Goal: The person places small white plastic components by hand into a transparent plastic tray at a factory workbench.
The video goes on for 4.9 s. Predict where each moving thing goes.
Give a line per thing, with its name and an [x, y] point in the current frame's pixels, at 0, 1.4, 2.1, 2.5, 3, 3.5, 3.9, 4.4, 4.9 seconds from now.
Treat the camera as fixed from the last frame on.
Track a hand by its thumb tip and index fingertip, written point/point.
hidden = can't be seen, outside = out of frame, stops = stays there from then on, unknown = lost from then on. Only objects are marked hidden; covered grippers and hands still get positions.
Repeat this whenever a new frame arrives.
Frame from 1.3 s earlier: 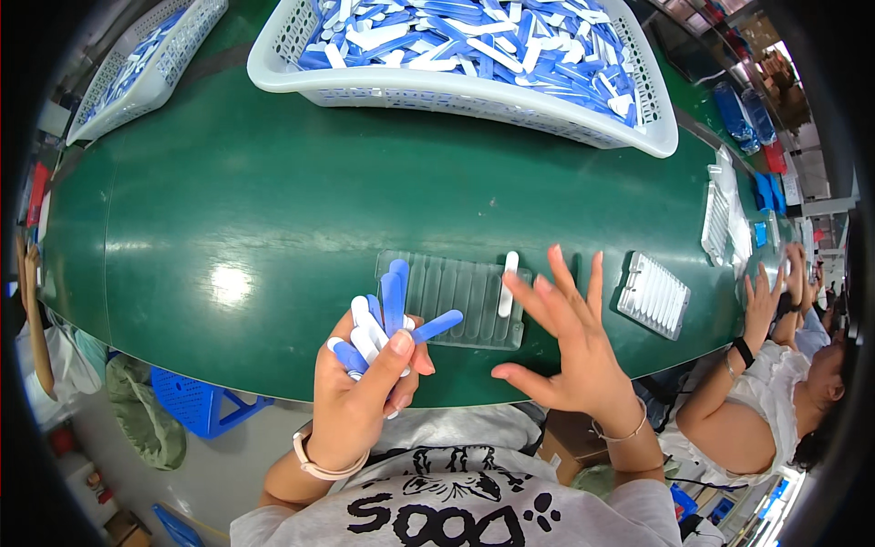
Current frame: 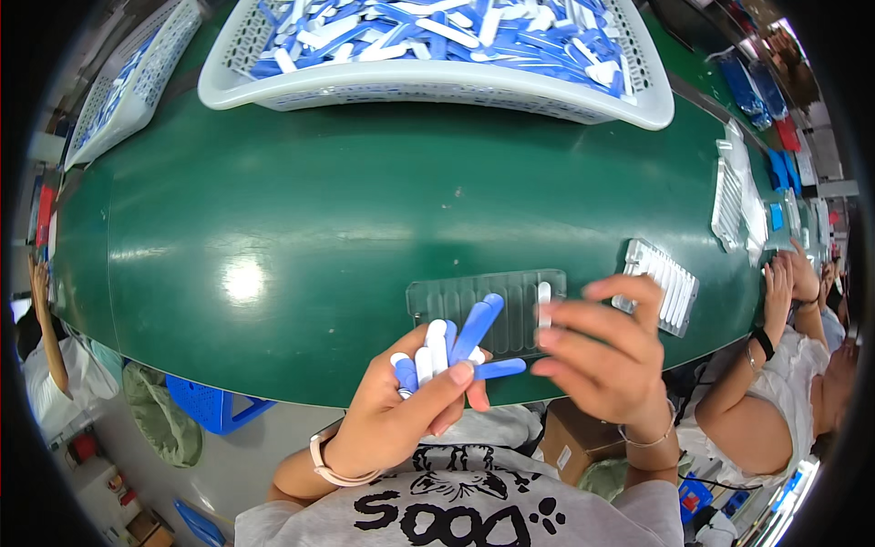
bunch of blue and white plastic strips: [437, 356] [419, 351] [418, 355] [427, 352] [406, 351] [413, 352] [416, 353] [427, 367] [435, 361]
white and blue plastic strip: [498, 369] [530, 314] stops
white and blue plastic strip: hidden [513, 351] [515, 314] stops
white and blue plastic strip: hidden [473, 332] [473, 335] [489, 348] [530, 317] [499, 310] stops
left hand: [462, 363]/[478, 354] [455, 347]/[459, 351] [453, 352]/[454, 348] [467, 351]/[470, 348] [427, 338]/[456, 344] [442, 354]/[467, 352] [447, 358]/[472, 356] [462, 368]/[478, 380] [473, 365]/[480, 380]
right hand: [540, 379]/[538, 345] [524, 345]/[522, 313] [523, 306]/[520, 280] [505, 350]/[498, 322] [566, 292]/[554, 287] [499, 341]/[490, 307] [522, 310]/[508, 275] [501, 373]/[481, 352] [539, 317]/[521, 310]

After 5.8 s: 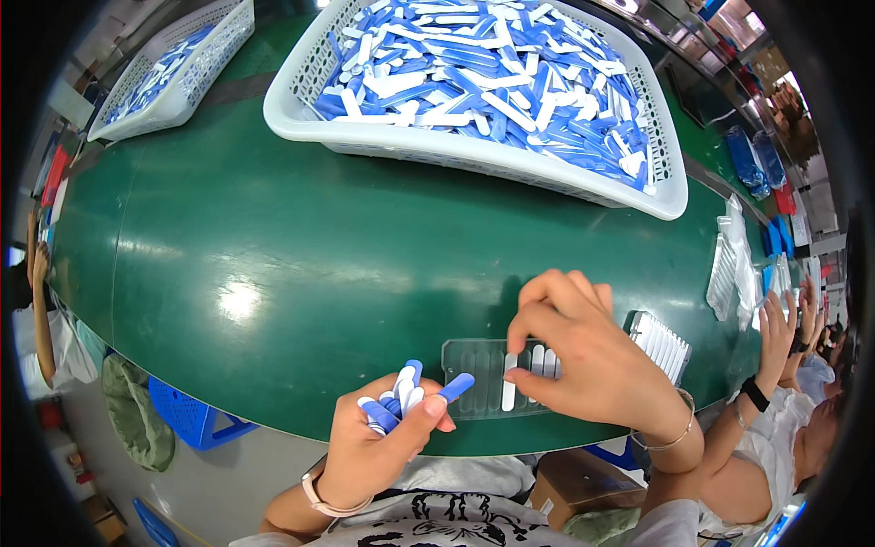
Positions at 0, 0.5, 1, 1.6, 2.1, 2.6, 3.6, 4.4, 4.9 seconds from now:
bunch of blue and white plastic strips: [398, 401] [385, 402] [386, 396] [404, 400] [403, 393] [398, 388] [390, 393] [382, 385] [393, 395]
white and blue plastic strip: [521, 370] [521, 370] [601, 395] [519, 383] stops
white and blue plastic strip: [454, 388] [442, 393] [443, 388] [463, 389] [507, 385] [494, 380] stops
white and blue plastic strip: hidden hidden hidden hidden hidden hidden hidden [454, 419] [491, 415]
left hand: [436, 398]/[443, 401] [425, 401]/[430, 406] [424, 398]/[431, 402] [447, 399]/[447, 404] [430, 399]/[451, 371] [436, 401]/[438, 376] [433, 403]/[429, 386] [410, 389]/[428, 381] [428, 400]/[433, 381]
right hand: [522, 376]/[528, 351] [601, 362]/[600, 334] [599, 386]/[603, 378] [529, 366]/[535, 346] [529, 372]/[537, 361] [511, 358]/[518, 344] [495, 368]/[507, 353] [498, 415]/[478, 418] [513, 417]/[514, 420]

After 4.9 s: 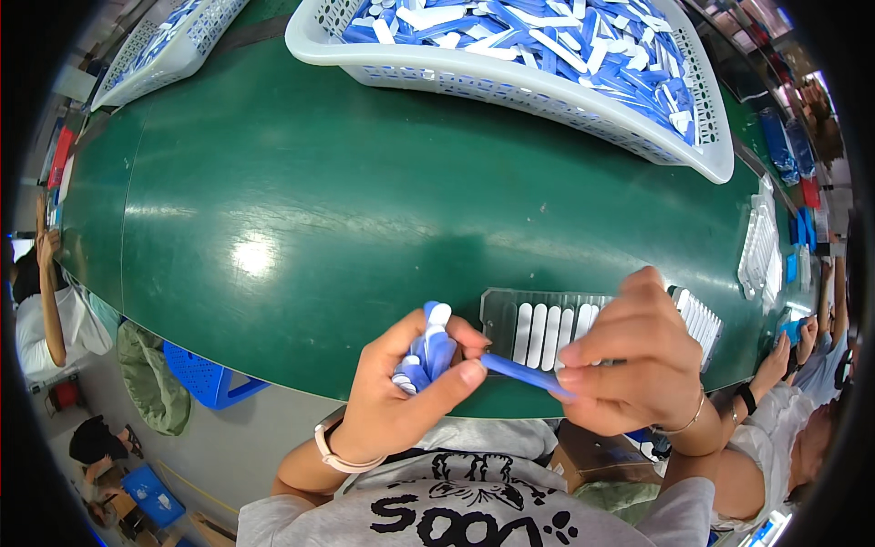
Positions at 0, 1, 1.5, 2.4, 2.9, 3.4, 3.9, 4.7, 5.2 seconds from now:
bunch of blue and white plastic strips: [428, 351] [457, 325] [458, 311] [449, 321] [445, 329] [438, 324] [248, 282] [309, 314] [467, 353]
clear grooved plastic tray: [550, 334] [550, 334] [545, 333] [537, 334] [633, 321] [689, 331] stops
clear grooved plastic tray: [755, 250] [755, 250] [755, 250] [755, 250] [755, 250] [752, 253] [415, 374] [596, 306] [590, 312]
clear grooved plastic tray: hidden hidden hidden hidden [781, 256] [756, 254] [412, 386] [426, 283] [426, 283]
white and blue plastic strip: [526, 375] [484, 327] [492, 330] [683, 331] stops
left hand: [466, 357]/[472, 337] [481, 332]/[444, 337] [499, 325]/[452, 315] [497, 344]/[449, 322] [460, 323]/[460, 323] [435, 312]/[460, 310] [233, 246]/[258, 244] [301, 276]/[331, 281] [496, 354]/[498, 362]
right hand: [557, 380]/[563, 384] [494, 394]/[513, 395] [544, 389]/[583, 345] [530, 400]/[554, 348] [634, 368]/[672, 292] [757, 278]/[746, 243] [464, 383]/[479, 299] [551, 354]/[573, 272] [526, 399]/[528, 362]

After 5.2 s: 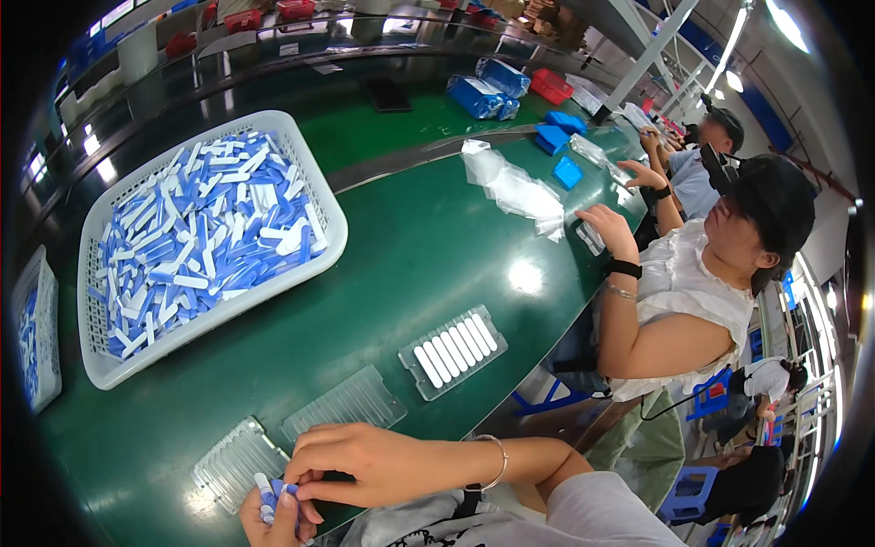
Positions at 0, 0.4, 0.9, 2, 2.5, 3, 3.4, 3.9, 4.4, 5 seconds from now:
bunch of blue and white plastic strips: [273, 498] [298, 489] [307, 470] [324, 473] [326, 473] [303, 477] [311, 476] [331, 488] [322, 502] [307, 480]
white and blue plastic strip: hidden hidden [332, 450] [377, 402] [358, 399] stops
white and blue plastic strip: hidden hidden hidden [336, 453] [374, 426] [359, 400] [368, 406] [361, 400] stops
white and blue plastic strip: hidden hidden hidden hidden hidden hidden [332, 457] [350, 461] [368, 482] [354, 427]
left hand: [289, 489]/[300, 491] [316, 487]/[327, 490] [321, 472]/[325, 469] [342, 474]/[352, 473] [339, 467]/[360, 462] [325, 467]/[330, 483] [335, 467]/[338, 481] [350, 471]/[343, 473] [352, 490]/[354, 468] [332, 473]/[344, 467]
right hand: [313, 506]/[300, 485] [325, 477]/[323, 462] [349, 443]/[338, 434] [406, 422]/[390, 400] [394, 420]/[393, 409] [390, 411]/[389, 412] [403, 420]/[389, 413] [401, 423]/[379, 393] [401, 485]/[394, 481] [383, 431]/[373, 431]

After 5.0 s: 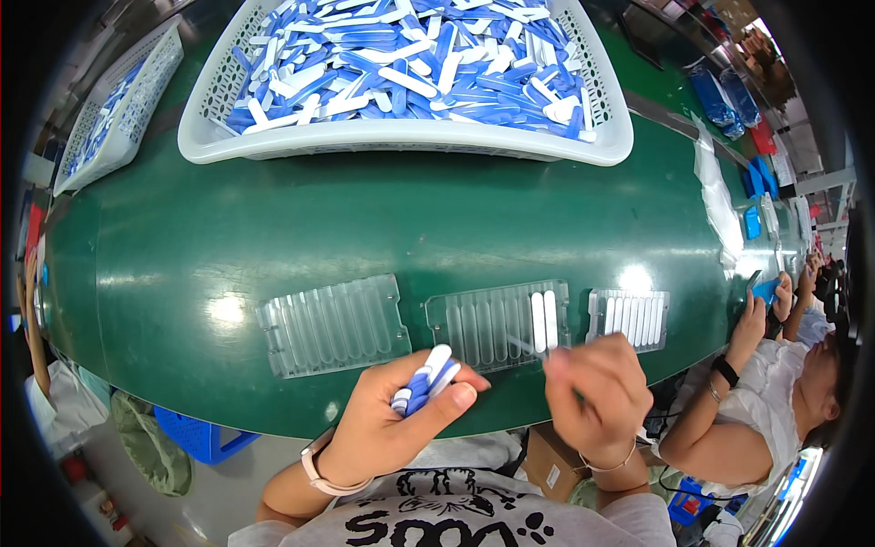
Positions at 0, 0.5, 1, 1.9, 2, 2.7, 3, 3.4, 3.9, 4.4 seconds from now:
bunch of blue and white plastic strips: [425, 382] [426, 370] [433, 372] [446, 394] [442, 388] [432, 365] [426, 367] [442, 386] [392, 380] [417, 396]
white and blue plastic strip: [528, 349] [522, 323] stops
white and blue plastic strip: hidden hidden hidden [498, 387] [499, 379] [504, 325] [517, 334] stops
white and blue plastic strip: hidden hidden hidden hidden hidden hidden hidden [477, 378] [503, 329] [500, 327]
left hand: [468, 390]/[478, 386] [460, 374]/[470, 376] [472, 383]/[475, 380] [482, 404]/[490, 388] [482, 407]/[491, 385] [446, 370]/[472, 364] [442, 371]/[469, 371] [453, 388]/[483, 386] [402, 365]/[430, 339] [448, 407]/[460, 351]
right hand: [542, 366]/[551, 365] [521, 371]/[535, 331] [549, 345]/[537, 323] [510, 395]/[508, 374] [514, 389]/[514, 368] [516, 380]/[529, 368] [522, 394]/[548, 377] [494, 378]/[495, 361] [515, 371]/[518, 360] [478, 417]/[478, 394]

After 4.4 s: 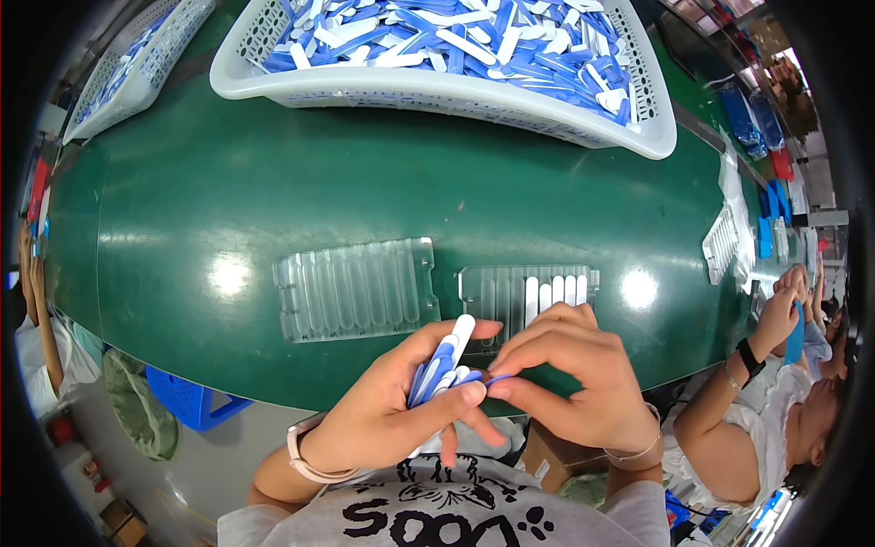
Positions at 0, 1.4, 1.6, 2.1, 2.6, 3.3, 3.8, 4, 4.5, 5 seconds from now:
bunch of blue and white plastic strips: [440, 372] [443, 352] [438, 351] [431, 375] [458, 384] [454, 374] [453, 376] [429, 363] [368, 344] [266, 323]
white and blue plastic strip: [492, 383] [518, 306] stops
white and blue plastic strip: hidden [486, 382] [507, 362] [503, 300] stops
white and blue plastic strip: hidden hidden hidden hidden [484, 338] [475, 338] [497, 331] [507, 359] [522, 297] hidden
left hand: [474, 386]/[487, 328] [467, 371]/[495, 334] [469, 372]/[496, 336] [448, 396]/[475, 328] [472, 414]/[484, 311] [461, 393]/[468, 323] [461, 400]/[477, 332] [440, 386]/[464, 323] [375, 378]/[389, 310] [272, 343]/[272, 279]
right hand: [501, 398]/[504, 374] [514, 372]/[517, 356] [536, 354]/[544, 341] [518, 287]/[530, 267] [494, 385]/[492, 364] [492, 366]/[487, 332] [524, 315]/[528, 306] [546, 384]/[539, 392] [540, 308]/[537, 302] [503, 297]/[488, 242]

